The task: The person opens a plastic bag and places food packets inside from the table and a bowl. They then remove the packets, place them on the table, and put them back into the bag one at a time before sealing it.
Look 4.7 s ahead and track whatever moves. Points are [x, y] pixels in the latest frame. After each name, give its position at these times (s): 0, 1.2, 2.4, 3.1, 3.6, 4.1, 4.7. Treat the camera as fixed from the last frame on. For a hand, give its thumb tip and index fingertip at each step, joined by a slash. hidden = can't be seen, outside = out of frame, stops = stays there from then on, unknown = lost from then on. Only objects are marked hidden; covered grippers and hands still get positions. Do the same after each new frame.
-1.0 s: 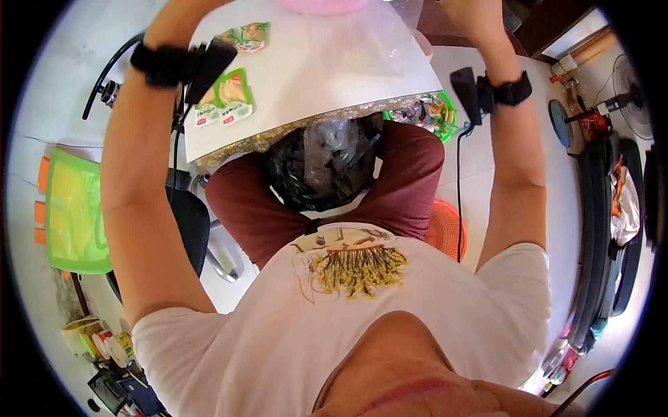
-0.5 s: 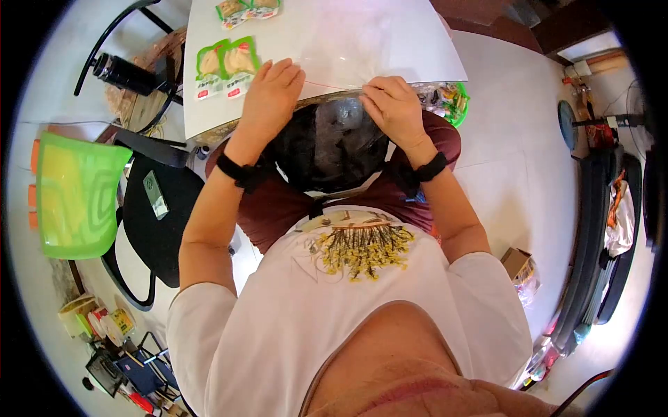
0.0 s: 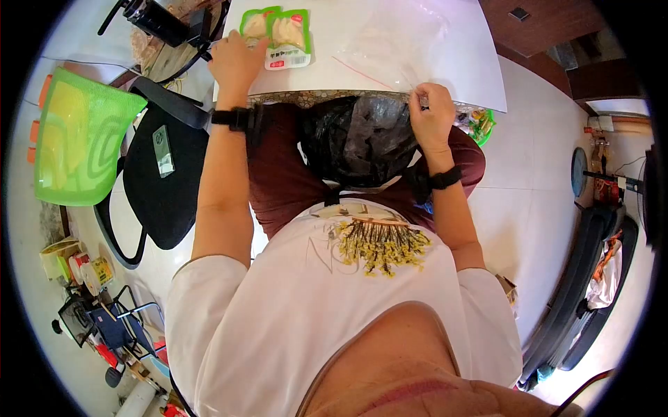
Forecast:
clear plastic zip bag: [391, 50] [402, 65] [404, 59] [402, 52] [366, 60] [360, 74] [364, 76]
green and white packet of pale food: [256, 31] [367, 93] [415, 47] [398, 25] [412, 47] stops
green and white packet of pale food: [289, 39] [289, 39] [289, 39] [289, 39] [289, 39] [292, 39] [268, 117]
left hand: [266, 43]/[239, 38] [339, 103]/[344, 93] [398, 51]/[399, 40] [397, 41]/[399, 43] [365, 96]/[369, 96] [289, 55]/[265, 52] [243, 124]/[250, 113]
right hand: [415, 93]/[417, 89] [406, 86]/[410, 84] [389, 107]/[390, 101] [413, 97]/[415, 93] [394, 99]/[397, 96] [386, 116]/[387, 114] [392, 116]/[394, 113]

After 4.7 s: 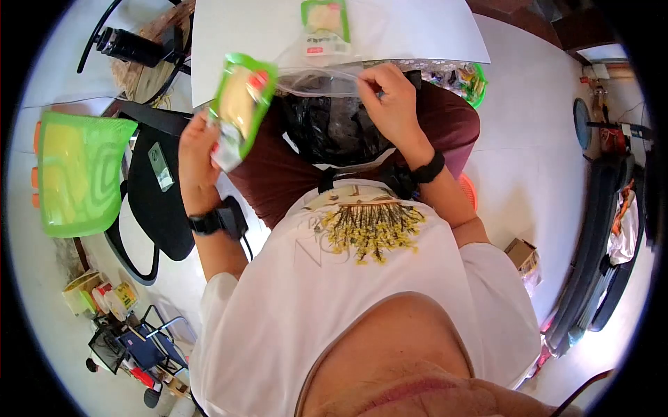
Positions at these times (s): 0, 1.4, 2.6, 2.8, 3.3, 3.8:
clear plastic zip bag: [324, 50] [349, 35] [335, 23] [336, 23] stops
green and white packet of pale food: [240, 109] [333, 22] [335, 4] stops
green packet of brownish food: outside outside outside outside [223, 33] [303, 82]
left hand: [218, 122]/[223, 109] [364, 58]/[365, 52] outside outside [217, 50]/[218, 46] [282, 95]/[293, 93]
right hand: [361, 83]/[363, 79] [368, 85]/[370, 80] [359, 75]/[360, 70] [363, 76]/[362, 71] [371, 62]/[374, 61] [362, 63]/[362, 58]

